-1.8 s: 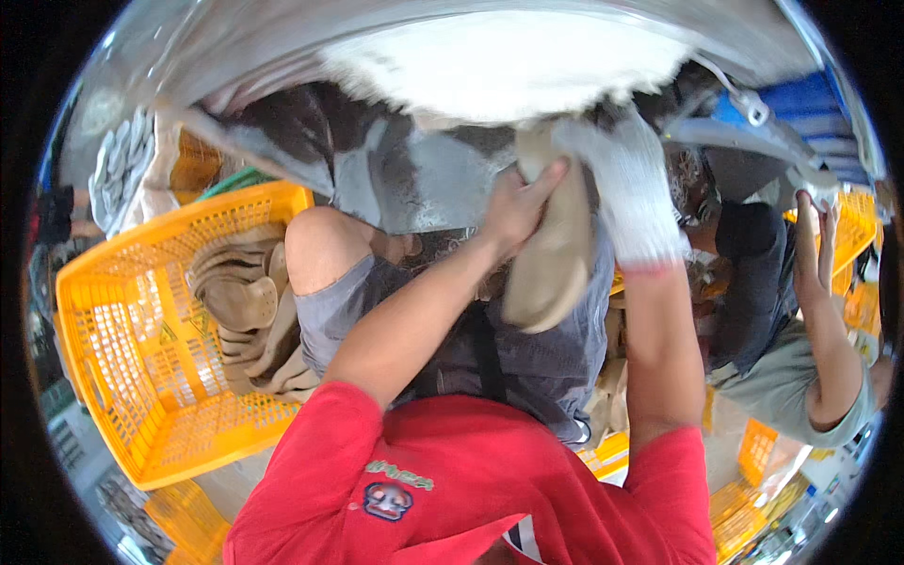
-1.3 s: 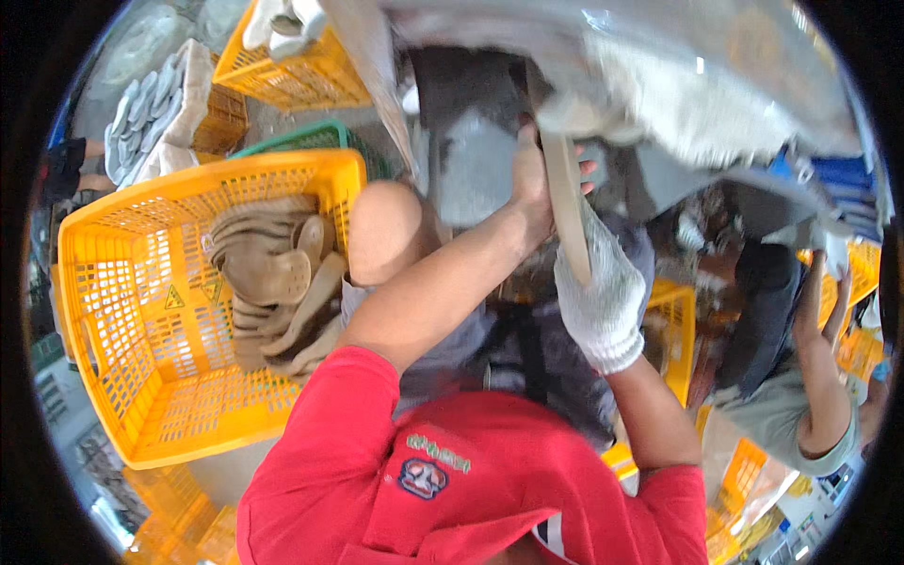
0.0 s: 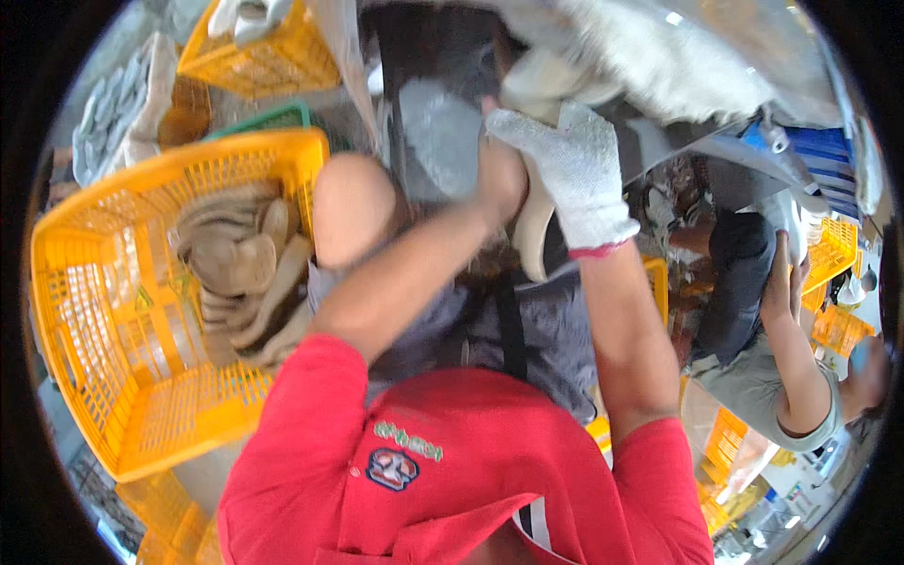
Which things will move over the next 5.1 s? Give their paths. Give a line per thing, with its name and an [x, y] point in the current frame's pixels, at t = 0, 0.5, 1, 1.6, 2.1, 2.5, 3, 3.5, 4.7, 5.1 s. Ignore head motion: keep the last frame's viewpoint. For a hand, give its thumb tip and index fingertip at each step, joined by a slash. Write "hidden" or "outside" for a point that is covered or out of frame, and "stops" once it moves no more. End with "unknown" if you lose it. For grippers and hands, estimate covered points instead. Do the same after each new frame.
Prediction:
tan shoe sole: [534, 212] [608, 192] hidden hidden hidden hidden hidden hidden hidden hidden
tan shoe sole: [232, 263] [232, 263] [249, 184] [634, 221] [631, 141] [556, 186] [582, 122] [628, 154] [551, 181] [547, 189]
left hand: [490, 95]/[539, 97] [473, 160]/[469, 154] [247, 237]/[240, 212] [540, 164]/[562, 168] [577, 100]/[586, 95] [564, 174]/[541, 148] [546, 126]/[502, 73] [617, 141]/[614, 142] [517, 87]/[560, 109] [519, 94]/[556, 109]
right hand: [516, 156]/[516, 124] [608, 299]/[616, 258] [571, 287]/[591, 225] [632, 329]/[671, 298] [668, 200]/[673, 177] [623, 131]/[625, 119] [643, 110]/[653, 119] [617, 253]/[647, 189] [518, 196]/[522, 149] [496, 247]/[534, 186]

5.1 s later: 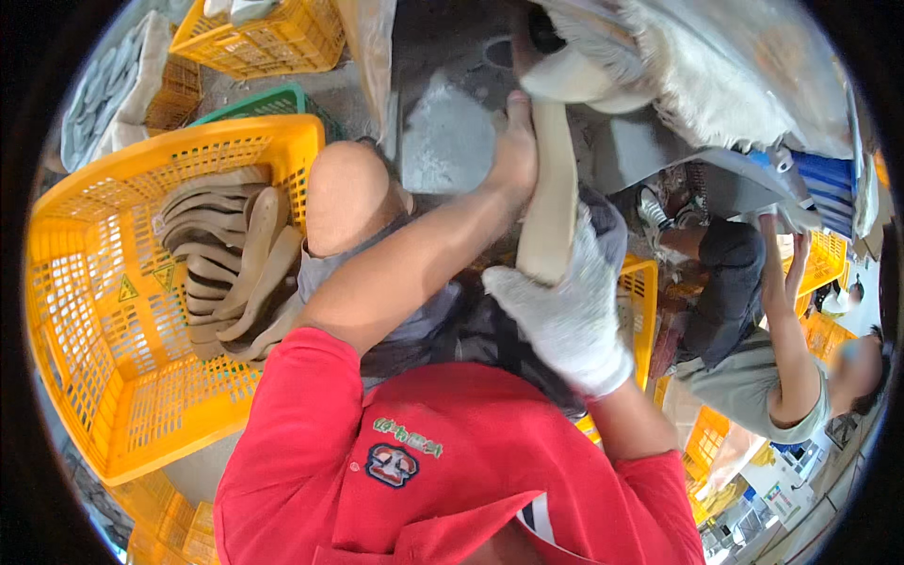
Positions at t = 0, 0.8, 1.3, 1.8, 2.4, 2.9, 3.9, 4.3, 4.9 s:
tan shoe sole: [551, 191] [551, 134] [568, 202] hidden hidden hidden hidden hidden hidden
tan shoe sole: hidden hidden hidden [197, 283] [607, 251] [533, 153] [599, 162] [558, 159] [546, 184]
tan shoe sole: [257, 249] [257, 249] [257, 249] [215, 223] [205, 220] stops
left hand: [528, 93]/[562, 110] [521, 93]/[544, 92] [546, 123]/[540, 124] [198, 268]/[191, 265] [584, 177]/[581, 173] [539, 148]/[505, 123] [597, 136]/[597, 144] [526, 86]/[548, 100] [521, 75]/[562, 94]
right hand: [503, 250]/[543, 190] [528, 139]/[562, 121] [581, 276]/[577, 235] [608, 303]/[617, 263] [630, 336]/[666, 305] [619, 123]/[620, 113] [606, 248]/[600, 208] [549, 200]/[565, 177] [524, 202]/[533, 147]

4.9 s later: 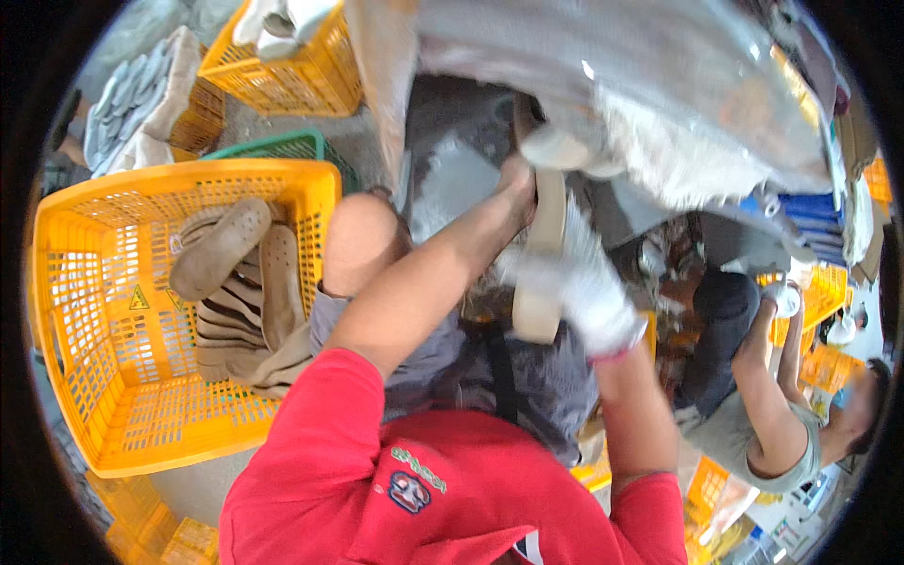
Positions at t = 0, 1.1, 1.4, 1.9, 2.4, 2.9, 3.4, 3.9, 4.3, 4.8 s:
tan shoe sole: [544, 240] [546, 231] [630, 261] hidden hidden hidden hidden hidden hidden hidden
tan shoe sole: hidden hidden hidden [193, 290] [563, 306] [557, 184] [620, 177] [624, 214] [559, 192] [544, 252]
left hand: [524, 133]/[563, 150] [532, 131]/[559, 138] [483, 228]/[486, 215] [167, 266]/[180, 260] [562, 257]/[536, 234] [526, 167]/[500, 146] [589, 153]/[567, 159] [614, 182]/[604, 185] [526, 137]/[541, 148] [513, 154]/[555, 178]
right hand: [519, 258]/[530, 206] [526, 259]/[533, 214] [616, 367]/[623, 325] [546, 360]/[570, 303] [599, 391]/[611, 348] [627, 197]/[632, 190] [641, 205]/[664, 186] [619, 280]/[629, 236] [542, 256]/[553, 228] [512, 261]/[527, 210]

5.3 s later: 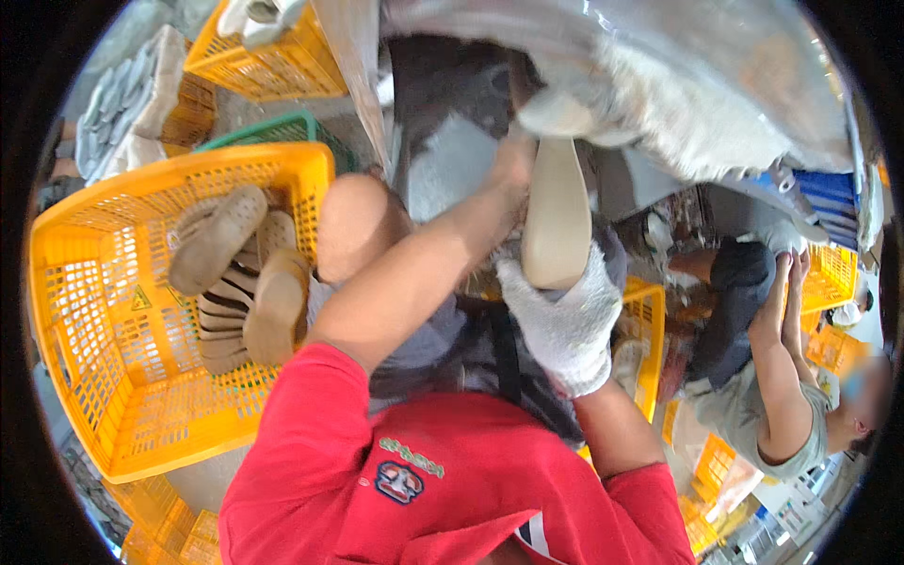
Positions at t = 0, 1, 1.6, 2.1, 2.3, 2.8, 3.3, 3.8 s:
tan shoe sole: [557, 212] [557, 235] [572, 242] [645, 310] hidden hidden hidden hidden
tan shoe sole: [218, 239] [218, 239] [218, 239] [218, 239] [221, 240] [466, 272] [621, 158] [668, 196]
left hand: [524, 109]/[549, 126] [512, 127]/[538, 139] [586, 241]/[590, 199] [357, 267]/[358, 240] [234, 247]/[220, 231] [421, 265]/[429, 241] [543, 112]/[537, 128] [611, 121]/[611, 126]
right hand: [510, 260]/[555, 218] [566, 292]/[580, 251] [581, 264]/[581, 243] [651, 340]/[660, 316] [653, 352]/[664, 335] [575, 337]/[584, 302] [643, 196]/[636, 182] [651, 224]/[695, 194]

